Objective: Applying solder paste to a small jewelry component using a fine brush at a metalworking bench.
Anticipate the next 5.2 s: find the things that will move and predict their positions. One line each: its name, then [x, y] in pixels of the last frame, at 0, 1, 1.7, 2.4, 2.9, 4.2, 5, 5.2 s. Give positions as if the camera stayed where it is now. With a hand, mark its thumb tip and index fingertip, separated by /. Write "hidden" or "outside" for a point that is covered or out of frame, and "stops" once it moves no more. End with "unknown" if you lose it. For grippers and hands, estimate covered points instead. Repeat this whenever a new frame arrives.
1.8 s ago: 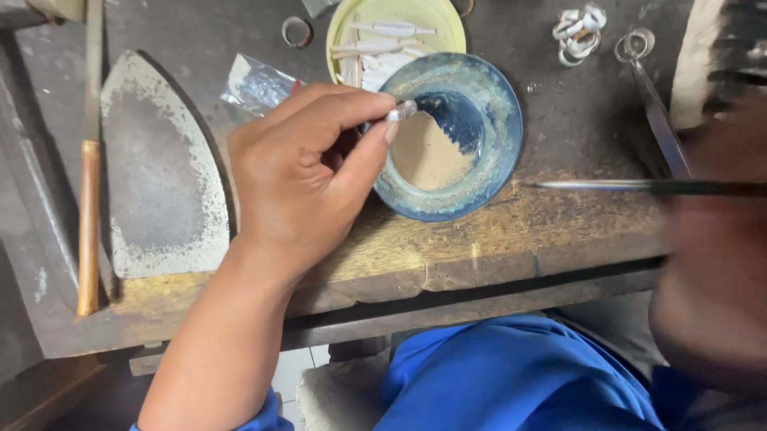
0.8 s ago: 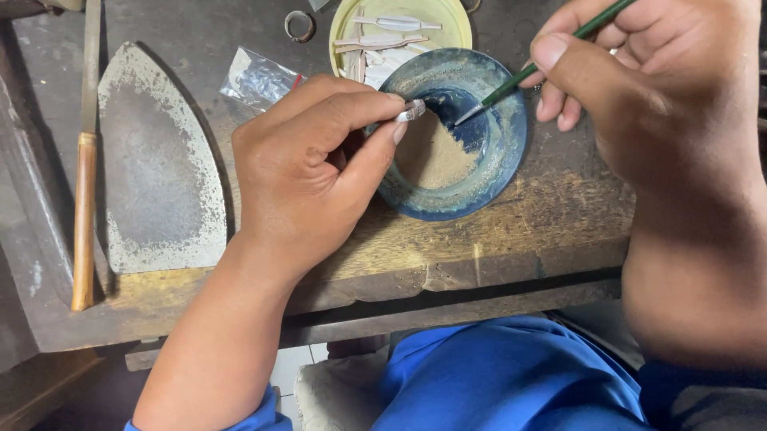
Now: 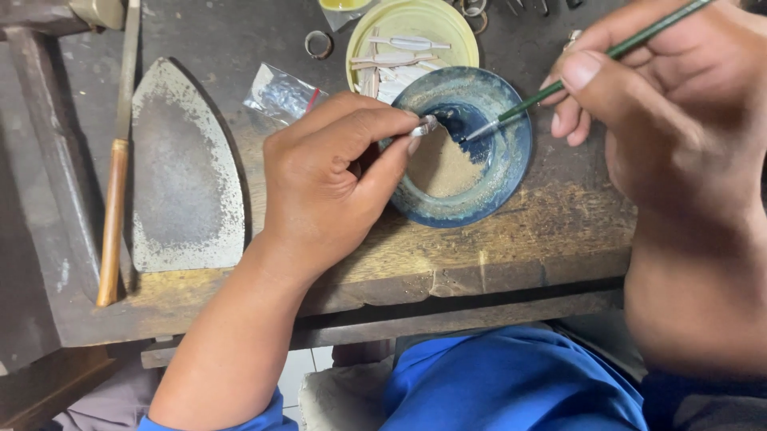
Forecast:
fine green-handled brush: [593, 65] [596, 147] [595, 150] [602, 132] [568, 81] [599, 142] [600, 150] [603, 152]
left hand: [413, 131]/[416, 124] [428, 147]/[422, 149] [428, 145]/[422, 151] [424, 144]/[421, 147] [420, 139]/[418, 143] [424, 144]/[424, 144] stops
right hand: [572, 64]/[559, 75] [558, 137]/[564, 123] [562, 138]/[571, 130] [578, 120]/[579, 113] [547, 75]/[546, 93] [568, 129]/[585, 123] [564, 135]/[570, 126] [570, 140]/[574, 131]

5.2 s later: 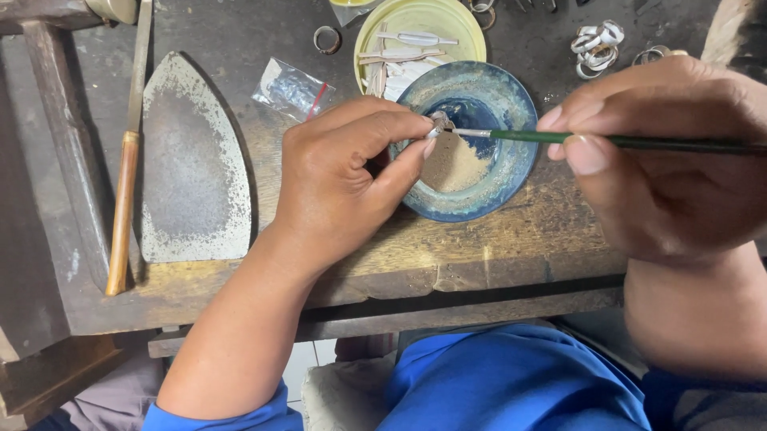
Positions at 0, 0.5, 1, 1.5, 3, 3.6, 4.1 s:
fine green-handled brush: [604, 141] [582, 97] [612, 94] [580, 72] [607, 120] [602, 133] [593, 68]
left hand: [427, 138]/[429, 129] [419, 132]/[426, 128] [413, 128]/[419, 127] [409, 123]/[418, 120] [416, 131]/[425, 122] [416, 130]/[426, 124] [410, 126]/[420, 120]
right hand: [571, 129]/[576, 121] [539, 97]/[547, 116] [591, 73]/[587, 85] [558, 69]/[549, 81] [576, 112]/[591, 106] [570, 131]/[584, 120] [562, 66]/[555, 75]

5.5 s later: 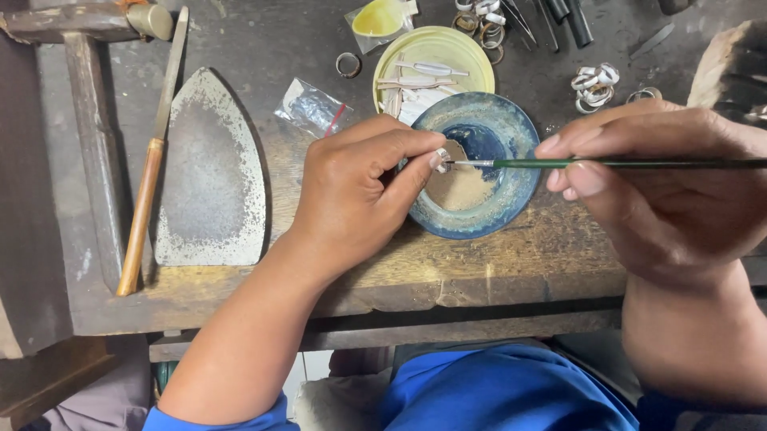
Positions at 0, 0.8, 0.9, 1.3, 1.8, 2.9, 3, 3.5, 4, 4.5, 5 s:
fine green-handled brush: [599, 163] [602, 163] [597, 173] [599, 161] [607, 131] [584, 110] [586, 110] [589, 113] [605, 169] stops
right hand: [574, 162]/[581, 143] [583, 166]/[595, 145] [574, 166]/[576, 155] [570, 159]/[570, 153] [569, 137]/[577, 146] [559, 104]/[557, 113] [555, 105]/[561, 111] [561, 107]/[569, 114] [586, 167]/[593, 154] [568, 168]/[579, 160] [568, 160]/[563, 172]

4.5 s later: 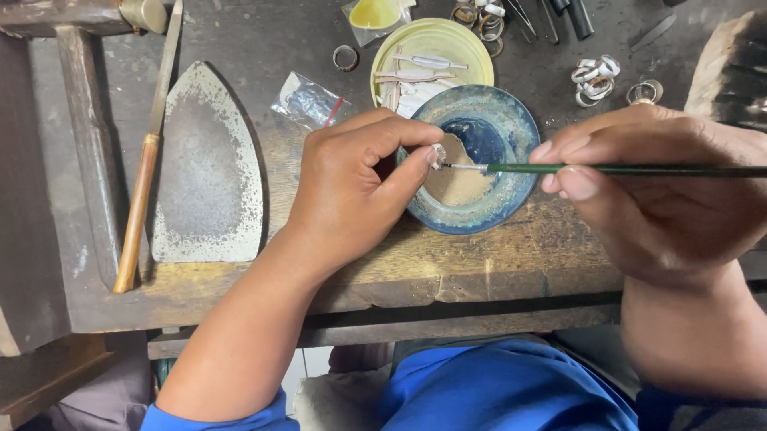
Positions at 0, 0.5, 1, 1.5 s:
fine green-handled brush: [597, 169] [602, 166] [609, 141] [615, 127]
right hand: [568, 161]/[578, 153] [567, 153]/[563, 165] [567, 133]/[566, 152] [620, 128]/[621, 122]

